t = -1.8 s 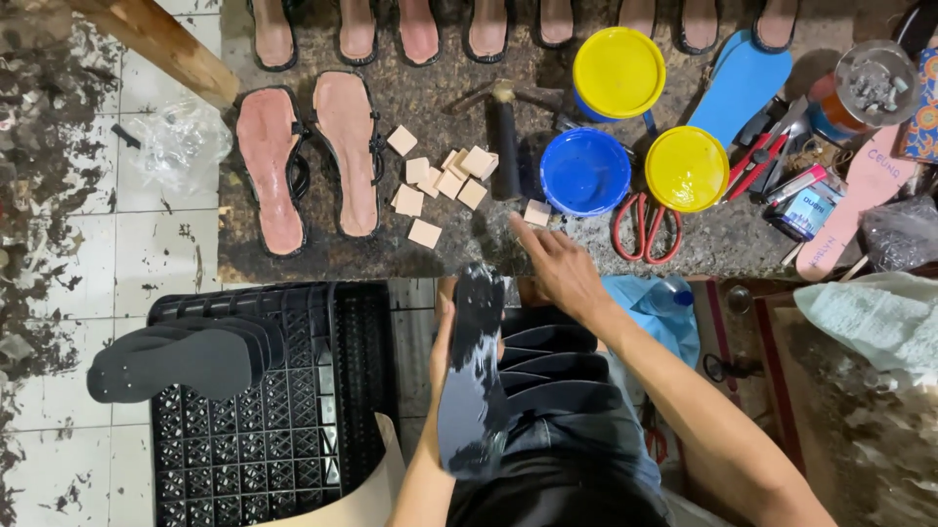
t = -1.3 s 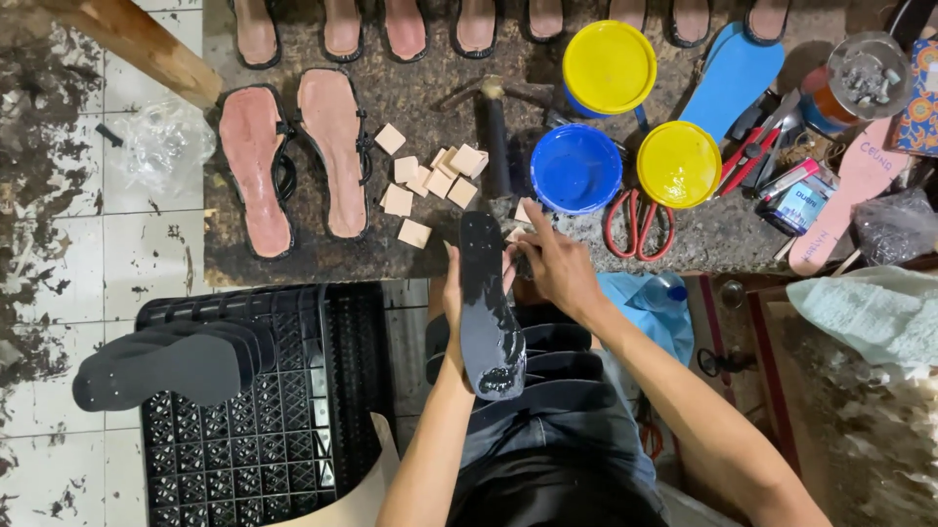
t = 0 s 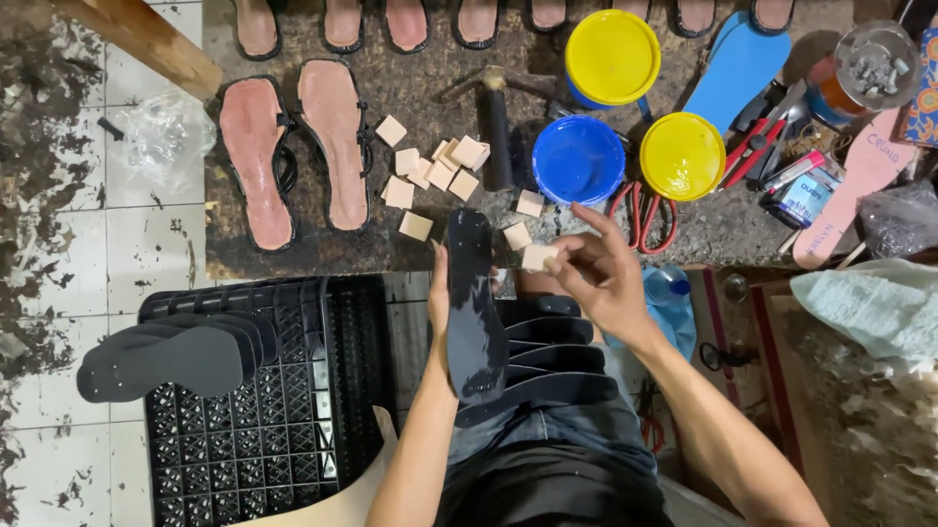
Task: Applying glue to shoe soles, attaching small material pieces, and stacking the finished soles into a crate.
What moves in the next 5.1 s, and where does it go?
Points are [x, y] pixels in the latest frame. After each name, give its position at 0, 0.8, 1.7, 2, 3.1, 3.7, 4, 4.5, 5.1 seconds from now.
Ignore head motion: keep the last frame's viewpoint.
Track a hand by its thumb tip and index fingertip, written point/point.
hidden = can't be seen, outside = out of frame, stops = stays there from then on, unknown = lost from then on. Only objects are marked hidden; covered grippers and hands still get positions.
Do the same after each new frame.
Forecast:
black shoe sole: [473, 307] [503, 391] [497, 372] [501, 372] [510, 345] [507, 338] [512, 327] [486, 328] [512, 314]
small beige square piece: [539, 258] [535, 312] [515, 288] [520, 288] [519, 247] [518, 242] [527, 232] [497, 234] [529, 214]
left hand: [442, 246]/[474, 244] [494, 312]/[518, 302] [478, 304]/[524, 293] [480, 306]/[521, 309] [485, 298]/[551, 273] [491, 294]/[568, 283] [484, 296]/[562, 282] [454, 300]/[499, 265] [479, 298]/[517, 257]
right hand: [553, 266]/[576, 204] [534, 317]/[550, 229] [563, 206]/[583, 161] [642, 222]/[600, 217] [520, 488]/[494, 370] [547, 398]/[526, 292] [511, 446]/[489, 340] [550, 210]/[574, 144] [538, 471]/[486, 374]

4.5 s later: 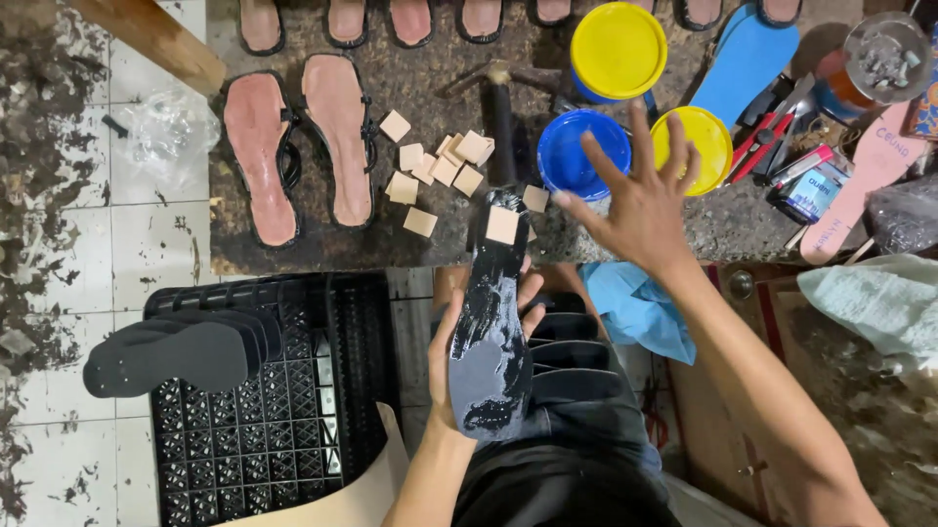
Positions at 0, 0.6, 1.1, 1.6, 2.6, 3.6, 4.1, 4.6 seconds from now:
black shoe sole: [491, 319] [518, 304] [525, 317] [524, 312] [505, 298] [502, 314] [496, 340] [590, 336]
small beige square piece: [503, 224] [534, 203] [549, 214] [542, 207] [506, 200] [531, 207] [544, 231] [703, 366]
left hand: [459, 291]/[505, 255] [484, 288]/[523, 247] [496, 300]/[521, 248] [493, 289]/[567, 266] [465, 265]/[531, 232] [456, 290]/[503, 237] [448, 299]/[505, 263] [524, 269]/[606, 279]
right hand: [555, 201]/[579, 135] [545, 461]/[492, 364] [522, 466]/[493, 352] [526, 482]/[487, 375] [540, 503]/[491, 411] [498, 467]/[505, 331] [621, 318]/[620, 267] [677, 407]/[800, 305]

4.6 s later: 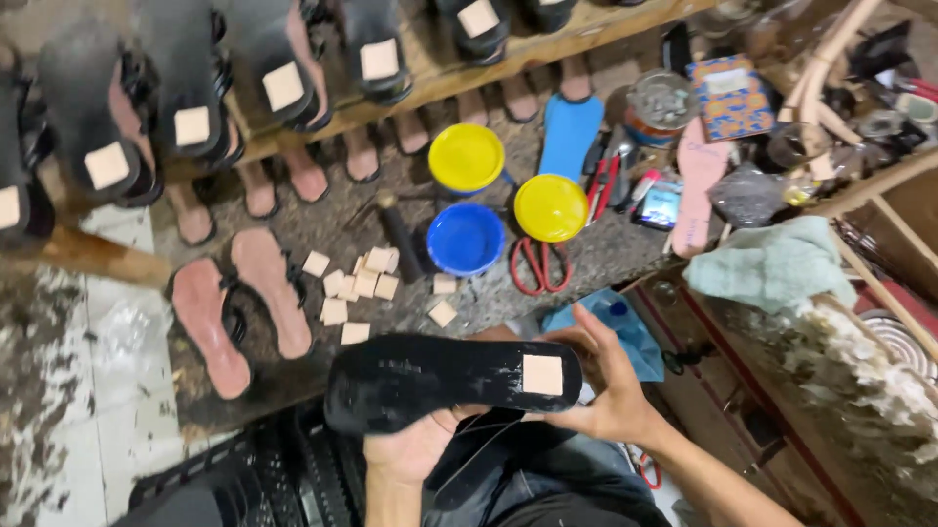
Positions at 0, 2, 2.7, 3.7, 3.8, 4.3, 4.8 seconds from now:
black shoe sole: hidden hidden [478, 476] [436, 419] [440, 420] [452, 420] [460, 423]
left hand: [391, 346]/[461, 333] [512, 453]/[496, 412] [475, 495]/[460, 480] [387, 394]/[450, 364] [381, 393]/[446, 356] [398, 420]/[440, 376] [417, 444]/[440, 393]
right hand: [537, 414]/[578, 307] [556, 277]/[585, 212] [496, 457]/[480, 395] [453, 296]/[449, 238] [460, 290]/[460, 237] [448, 452]/[426, 356] [450, 460]/[429, 362]

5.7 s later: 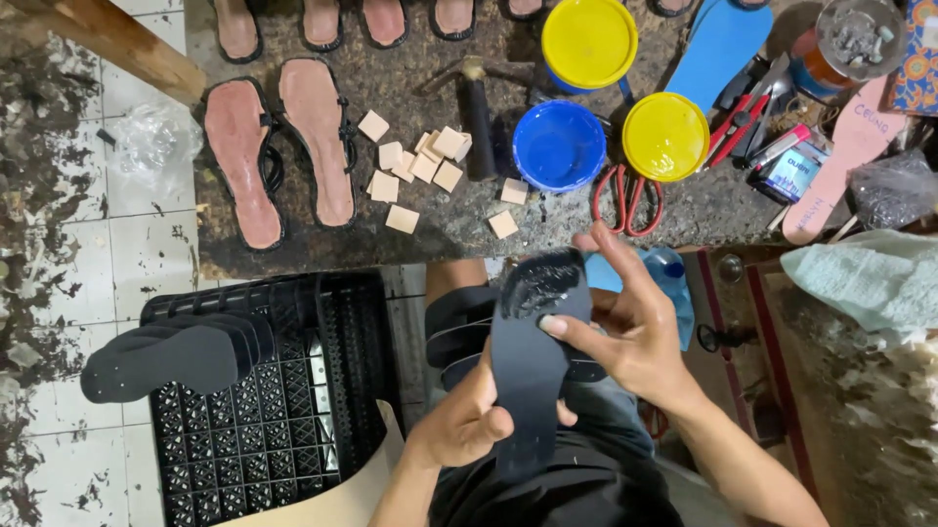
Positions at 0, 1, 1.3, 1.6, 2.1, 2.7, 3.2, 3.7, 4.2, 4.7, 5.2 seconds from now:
black shoe sole: [533, 359] [519, 378] [513, 373] [514, 375] [477, 329] [495, 327] [521, 352] [494, 316] [523, 323] [530, 325] [520, 302]
left hand: [497, 416]/[531, 324] [435, 393]/[507, 303] [424, 398]/[493, 307] [437, 389]/[497, 316] [421, 318]/[492, 303] [427, 351]/[476, 291] [447, 405]/[515, 312] [398, 355]/[472, 299] [408, 384]/[504, 313] [408, 386]/[512, 313] [395, 365]/[485, 301]
right hand: [553, 327]/[596, 231] [559, 385]/[543, 250] [541, 432]/[532, 280] [511, 451]/[494, 316] [529, 225]/[543, 156] [585, 307]/[531, 267] [538, 420]/[516, 284] [599, 410]/[505, 348] [529, 455]/[503, 314] [535, 479]/[508, 351] [523, 508]/[493, 383]

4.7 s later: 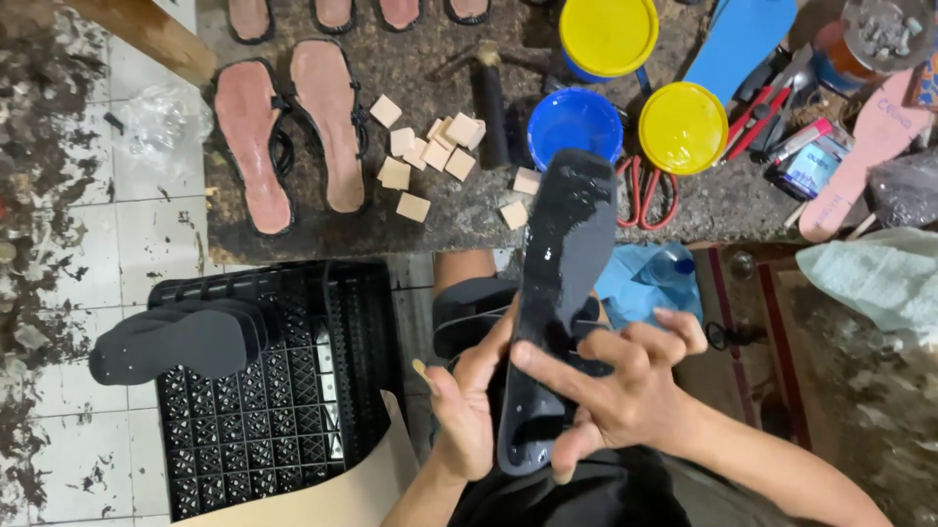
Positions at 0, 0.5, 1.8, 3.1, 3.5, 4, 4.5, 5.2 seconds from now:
black shoe sole: [553, 312] [541, 288] [536, 278] [541, 295] [493, 381] [467, 359] [476, 353] [503, 389]
left hand: [428, 372]/[532, 300] [412, 351]/[504, 287] [396, 287]/[504, 238] [512, 398]/[475, 308] [427, 315]/[469, 290] [424, 269]/[481, 271] [451, 288]/[492, 275] [492, 303]/[517, 261]
right hand: [555, 468]/[528, 338] [543, 497]/[513, 371] [571, 480]/[519, 379] [580, 306]/[617, 218] [559, 422]/[522, 309] [555, 318]/[557, 244] [586, 177]/[591, 162] [540, 425]/[518, 318]

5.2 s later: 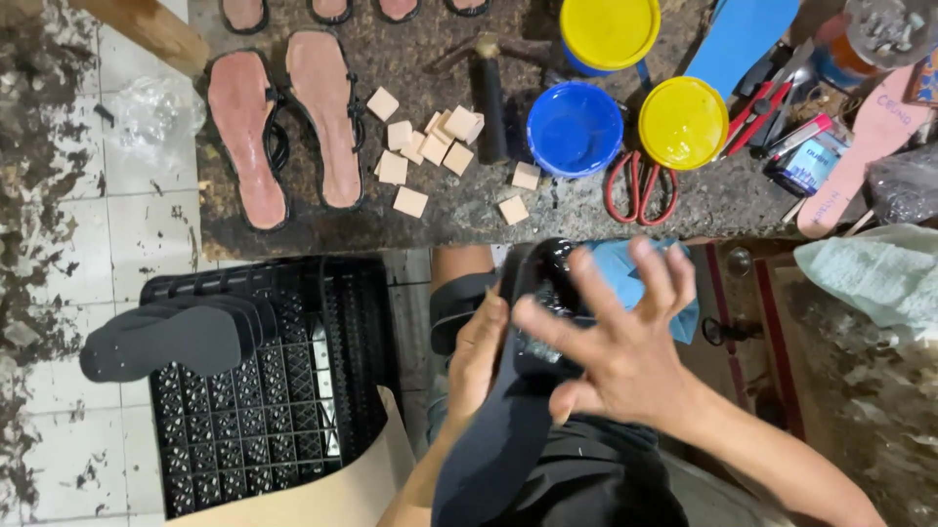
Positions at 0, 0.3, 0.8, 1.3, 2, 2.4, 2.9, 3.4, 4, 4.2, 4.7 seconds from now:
black shoe sole: [506, 388] [513, 394] [513, 400] [509, 375] [510, 345] [471, 331] [419, 355] [419, 343] [417, 344] [419, 339] [410, 340]
left hand: [496, 301]/[521, 258] [503, 315]/[536, 271] [505, 317]/[540, 280] [483, 288]/[518, 256] [468, 275]/[498, 244] [432, 264]/[437, 235] [373, 296]/[392, 257] [393, 264]/[405, 240] [384, 271]/[389, 252] [391, 259]/[403, 243] [377, 253]/[390, 239]
right hand: [544, 424]/[524, 316] [565, 434]/[537, 333] [577, 394]/[560, 277] [532, 432]/[522, 294] [508, 491]/[489, 392] [522, 392]/[512, 342] [500, 222]/[513, 169] [513, 222]/[507, 171] [521, 216]/[477, 187] [520, 213]/[483, 184] [493, 222]/[480, 179]

